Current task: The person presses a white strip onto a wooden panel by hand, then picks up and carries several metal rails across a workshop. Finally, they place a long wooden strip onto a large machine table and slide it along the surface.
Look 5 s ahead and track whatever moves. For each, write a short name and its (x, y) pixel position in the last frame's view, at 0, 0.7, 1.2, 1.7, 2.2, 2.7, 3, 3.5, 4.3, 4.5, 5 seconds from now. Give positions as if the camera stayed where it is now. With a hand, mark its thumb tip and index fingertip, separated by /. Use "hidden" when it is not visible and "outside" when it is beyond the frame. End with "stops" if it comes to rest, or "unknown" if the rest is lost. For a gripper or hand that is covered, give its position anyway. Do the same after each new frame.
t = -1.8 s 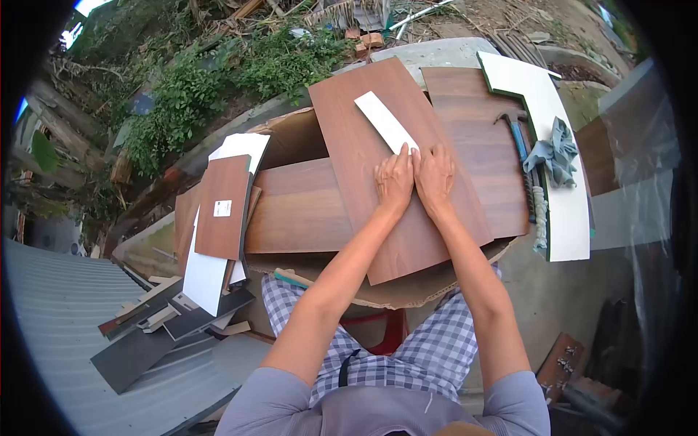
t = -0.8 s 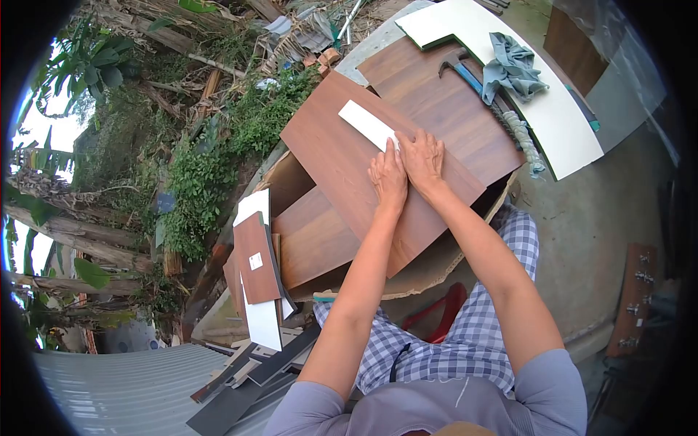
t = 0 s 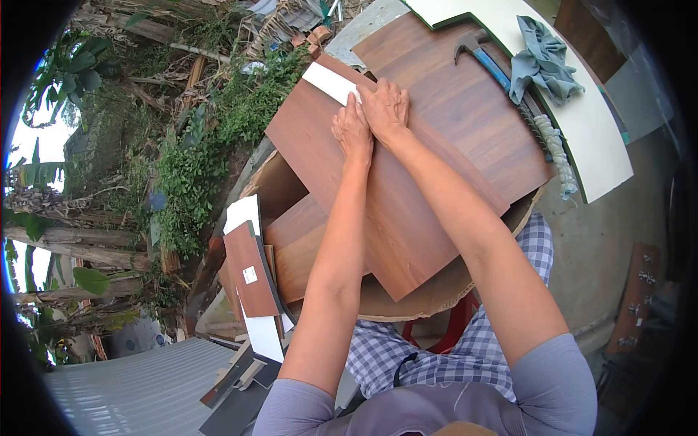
short white board strip: (335, 86) (357, 129) (431, 169) (398, 126) (363, 93) (346, 78) (342, 74) (349, 90) (391, 165) (379, 149) (355, 120)
left hand: (359, 106)/(350, 93) (392, 157)/(375, 141) (469, 209)/(456, 183) (434, 159)/(420, 137) (392, 117)/(381, 102) (373, 98)/(362, 85) (367, 91)/(357, 80) (373, 121)/(364, 105) (423, 209)/(412, 187) (412, 191)/(401, 169) (384, 154)/(374, 136)
right hand: (362, 101)/(366, 93) (395, 147)/(398, 139) (476, 192)/(479, 184) (438, 140)/(443, 137) (398, 103)/(402, 99) (376, 83)/(382, 80) (371, 77)/(376, 75) (381, 111)/(387, 107) (432, 198)/(432, 178) (421, 181)/(415, 161) (392, 145)/(384, 128)

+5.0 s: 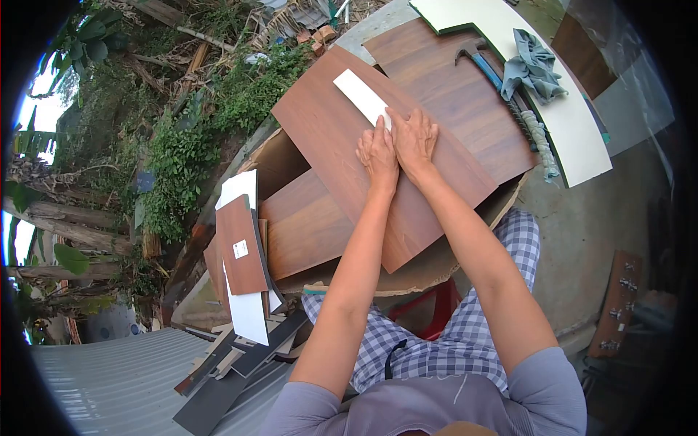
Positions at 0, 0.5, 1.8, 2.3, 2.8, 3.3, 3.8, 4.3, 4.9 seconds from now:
short white board strip: (365, 100) (346, 83) (379, 179) (347, 143) (322, 116) (311, 103) (309, 114) (367, 206) (339, 175)
left hand: (388, 133)/(380, 117) (366, 111)/(359, 98) (408, 224)/(398, 204) (375, 177)/(364, 162) (348, 142)/(340, 129) (334, 124)/(327, 114) (335, 133)/(327, 124) (399, 248)/(387, 232) (371, 206)/(360, 194)
right hand: (396, 125)/(390, 110) (372, 101)/(367, 89) (415, 215)/(419, 201) (382, 166)/(388, 157) (353, 132)/(361, 127) (339, 115)/(346, 109) (339, 124)/(345, 116) (406, 234)/(410, 218) (378, 196)/(382, 183)

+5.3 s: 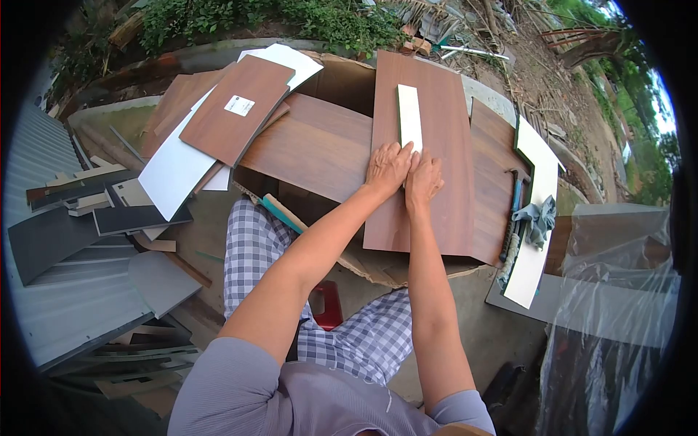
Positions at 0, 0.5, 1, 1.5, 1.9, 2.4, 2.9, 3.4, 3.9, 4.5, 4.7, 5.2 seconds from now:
short white board strip: (410, 120) (410, 90) (410, 79) (412, 95) (391, 181) (384, 157) (387, 119) (388, 93) (390, 75) (394, 82) (407, 118) (401, 183)
left hand: (409, 156)/(410, 144) (409, 121)/(411, 111) (412, 106)/(413, 96) (411, 130)/(413, 117) (387, 232)/(389, 213) (384, 202)/(384, 185) (392, 157)/(388, 144) (390, 125)/(389, 115) (394, 104)/(392, 96) (398, 112)/(398, 103) (407, 161)/(408, 145) (394, 231)/(399, 213)
right hand: (416, 155)/(423, 153) (417, 119)/(422, 117) (419, 104)/(425, 104) (418, 128)/(423, 127) (395, 227)/(405, 218) (390, 198)/(398, 194) (394, 155)/(400, 154) (396, 124)/(402, 124) (399, 103)/(404, 103) (404, 111)/(407, 112) (417, 159)/(422, 154) (401, 229)/(413, 218)

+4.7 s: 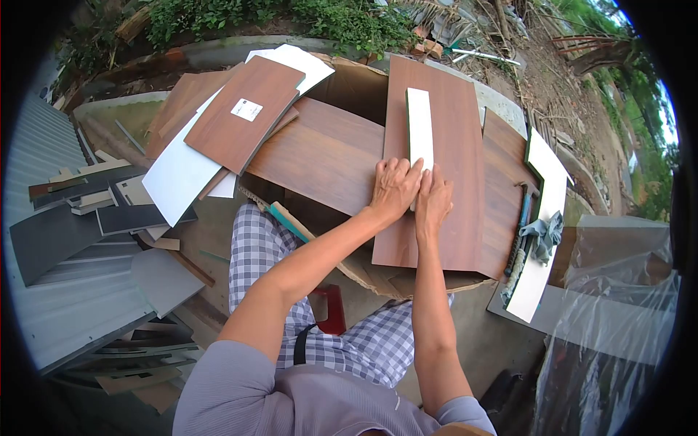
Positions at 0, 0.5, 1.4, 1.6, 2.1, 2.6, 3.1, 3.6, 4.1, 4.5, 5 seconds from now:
short white board strip: (421, 131) (412, 198) (417, 98) (418, 90) (421, 90) (444, 187) (434, 163) (435, 113) (434, 90) (434, 89) (455, 177)
left hand: (418, 176)/(421, 159) (402, 246)/(408, 228) (418, 130)/(418, 120) (421, 120)/(418, 114) (424, 118)/(422, 109) (437, 238)/(441, 219) (428, 208)/(432, 192) (438, 149)/(435, 137) (439, 119)/(436, 111) (438, 119)/(436, 109) (449, 227)/(456, 209)
right hand: (429, 173)/(434, 168) (410, 244)/(422, 233) (423, 131)/(428, 129) (424, 120)/(429, 119) (429, 118)/(432, 119) (446, 233)/(453, 226) (437, 205)/(445, 197) (442, 148)/(447, 145) (442, 118)/(447, 117) (444, 117)/(449, 114) (460, 222)/(465, 215)

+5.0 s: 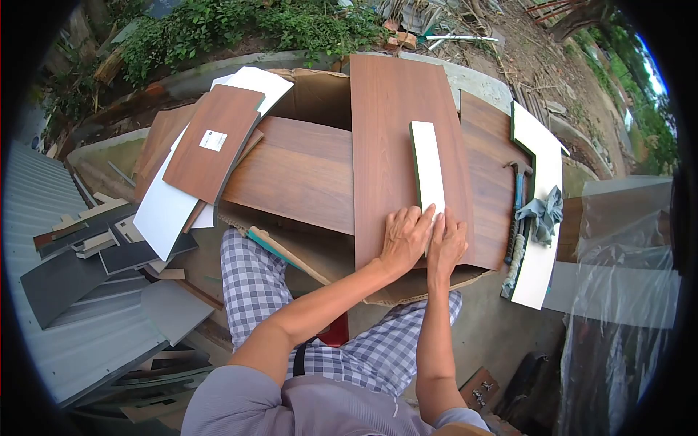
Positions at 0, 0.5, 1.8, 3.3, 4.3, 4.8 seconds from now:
short white board strip: (429, 171) (426, 159) (418, 86) (440, 123) (442, 105) (466, 209)
left hand: (428, 226)/(432, 205) (426, 210)/(431, 190) (422, 117)/(423, 105) (441, 163)/(444, 149) (442, 140)/(445, 127) (463, 259)/(469, 240)
right hand: (442, 218)/(447, 210) (437, 202)/(445, 193) (430, 114)/(435, 113) (451, 157)/(455, 154) (450, 135)/(454, 134) (471, 247)/(478, 239)

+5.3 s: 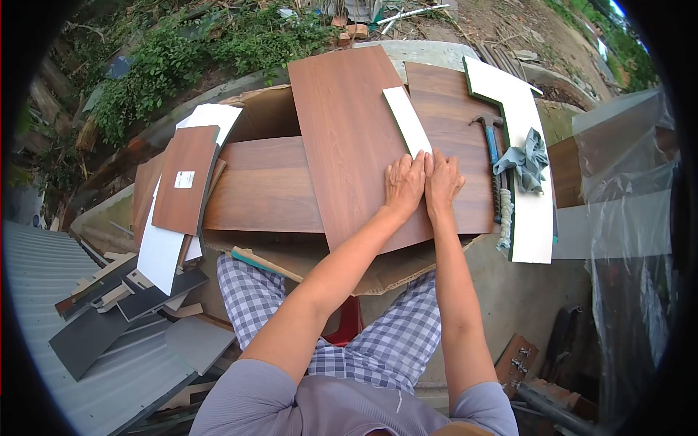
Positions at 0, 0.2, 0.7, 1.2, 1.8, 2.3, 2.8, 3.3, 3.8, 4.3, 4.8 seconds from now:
short white board strip: (409, 123) (398, 103) (379, 70) (373, 68) (396, 179) (383, 128) (368, 89) (362, 71) (359, 92) (368, 167) (352, 112)
left hand: (420, 171)/(421, 152) (411, 144)/(412, 128) (393, 100)/(393, 88) (388, 95)/(386, 86) (402, 235)/(404, 214) (391, 174)/(393, 158) (378, 125)/(379, 111) (371, 101)/(371, 89) (371, 136)/(372, 120) (375, 223)/(378, 202) (360, 155)/(361, 138)
right hand: (430, 157)/(435, 150) (419, 132)/(424, 127) (399, 91)/(403, 88) (393, 88)/(399, 86) (414, 221)/(423, 211) (401, 163)/(407, 161) (387, 117)/(393, 116) (379, 92)/(385, 92) (382, 125)/(389, 118) (388, 210)/(396, 199) (370, 143)/(379, 136)

